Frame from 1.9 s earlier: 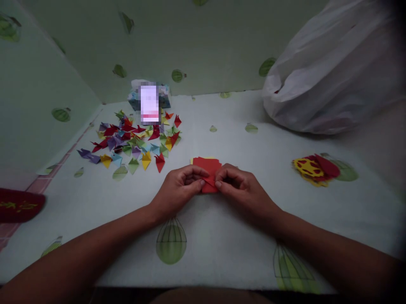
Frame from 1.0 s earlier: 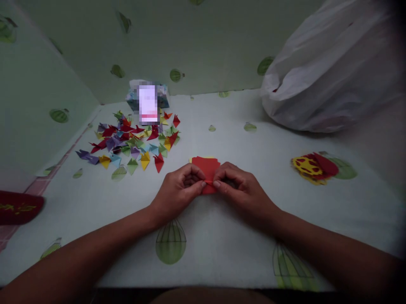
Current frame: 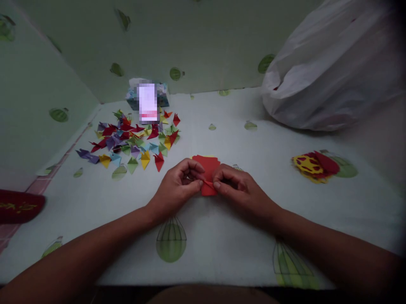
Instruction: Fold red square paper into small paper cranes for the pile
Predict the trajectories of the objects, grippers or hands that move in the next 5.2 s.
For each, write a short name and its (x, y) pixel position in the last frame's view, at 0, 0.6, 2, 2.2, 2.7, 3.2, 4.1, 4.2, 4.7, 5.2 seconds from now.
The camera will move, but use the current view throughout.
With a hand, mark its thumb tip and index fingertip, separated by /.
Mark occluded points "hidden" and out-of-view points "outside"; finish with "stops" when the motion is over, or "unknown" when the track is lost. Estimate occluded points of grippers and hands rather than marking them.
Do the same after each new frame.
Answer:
left hand: (206, 183)/(203, 174) (206, 179)/(206, 176) (210, 181)/(208, 186) (211, 182)/(209, 186) (205, 173)/(209, 183) (210, 182)/(208, 187) (211, 184)/(210, 188) (211, 183)/(209, 186) (206, 176)/(205, 179) (208, 177)/(204, 178)
right hand: (214, 183)/(220, 190) (215, 181)/(222, 188) (213, 182)/(220, 192) (213, 182)/(219, 191) (215, 180)/(218, 189) (214, 182)/(216, 191) (212, 182)/(215, 191) (213, 181)/(216, 189) (210, 187)/(205, 188) (216, 181)/(213, 186)

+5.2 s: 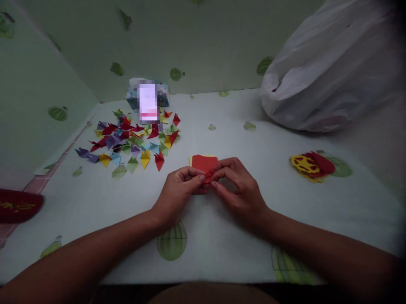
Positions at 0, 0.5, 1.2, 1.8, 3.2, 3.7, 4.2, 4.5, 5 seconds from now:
left hand: (209, 175)/(205, 177) (214, 179)/(209, 180) (213, 179)/(206, 181) (212, 178)/(204, 181) (212, 182)/(204, 185) stops
right hand: (216, 180)/(214, 185) (218, 179)/(220, 184) (217, 178)/(220, 182) (215, 180)/(217, 184) (214, 180)/(219, 176) (215, 183)/(220, 176) (215, 185)/(220, 177) (214, 185)/(220, 178) (214, 181)/(216, 184)

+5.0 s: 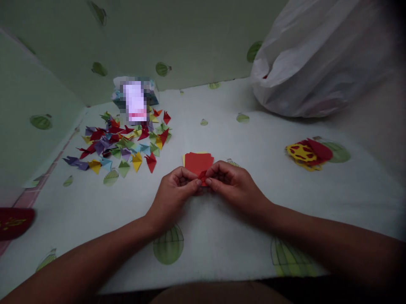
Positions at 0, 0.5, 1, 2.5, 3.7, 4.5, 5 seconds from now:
partly folded red origami paper: (203, 178) (205, 180) (204, 180) (204, 184) (205, 187) (204, 185) (204, 182)
right hand: (207, 180)/(209, 182) (209, 181)/(214, 185) (206, 181)/(211, 174) (204, 180)/(211, 184) (204, 180)/(210, 186) (204, 180)/(209, 184) (206, 179)/(209, 180)

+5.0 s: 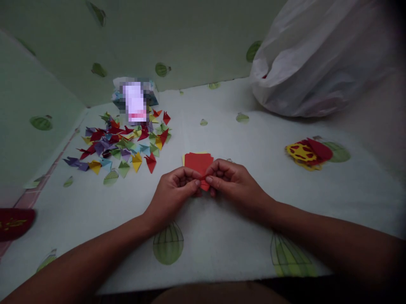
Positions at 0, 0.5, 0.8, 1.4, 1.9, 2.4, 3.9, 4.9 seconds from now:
partly folded red origami paper: (204, 182) (202, 181) (202, 180) (202, 182) (202, 177) (204, 171) (202, 175) (201, 185)
left hand: (204, 182)/(201, 179) (201, 180)/(200, 176) (196, 177)/(201, 174) (200, 180)/(199, 178) (202, 176)/(194, 172) (199, 174)/(196, 176) (203, 180)/(196, 176) (204, 183)/(197, 182)

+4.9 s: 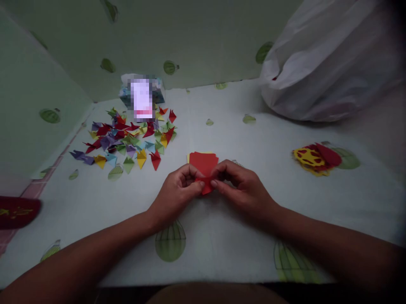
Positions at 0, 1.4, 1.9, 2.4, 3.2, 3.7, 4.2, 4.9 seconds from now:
right hand: (213, 182)/(214, 184) (212, 181)/(213, 185) (209, 182)/(214, 187) (210, 181)/(214, 187) (210, 182)/(214, 187) (209, 182)/(214, 187) (211, 180)/(215, 184) (210, 184)/(208, 190)

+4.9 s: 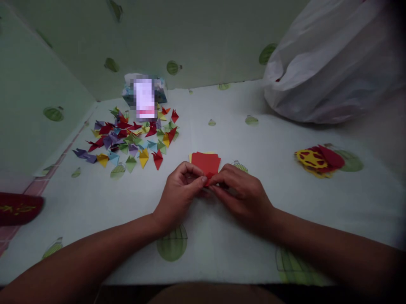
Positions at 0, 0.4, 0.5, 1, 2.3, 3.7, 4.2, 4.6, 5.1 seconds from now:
left hand: (212, 176)/(202, 176) (213, 179)/(205, 173) (214, 180)/(205, 173) (218, 183)/(207, 173) (212, 179)/(202, 169) (214, 183)/(206, 171) (215, 182)/(206, 170) (210, 180)/(202, 171) (209, 180)/(202, 171)
right hand: (213, 184)/(210, 190) (217, 180)/(219, 187) (218, 179)/(221, 186) (217, 179)/(220, 184) (212, 180)/(220, 177) (217, 182)/(226, 186) (216, 183)/(225, 187) (216, 178)/(220, 176) (213, 182)/(214, 186)

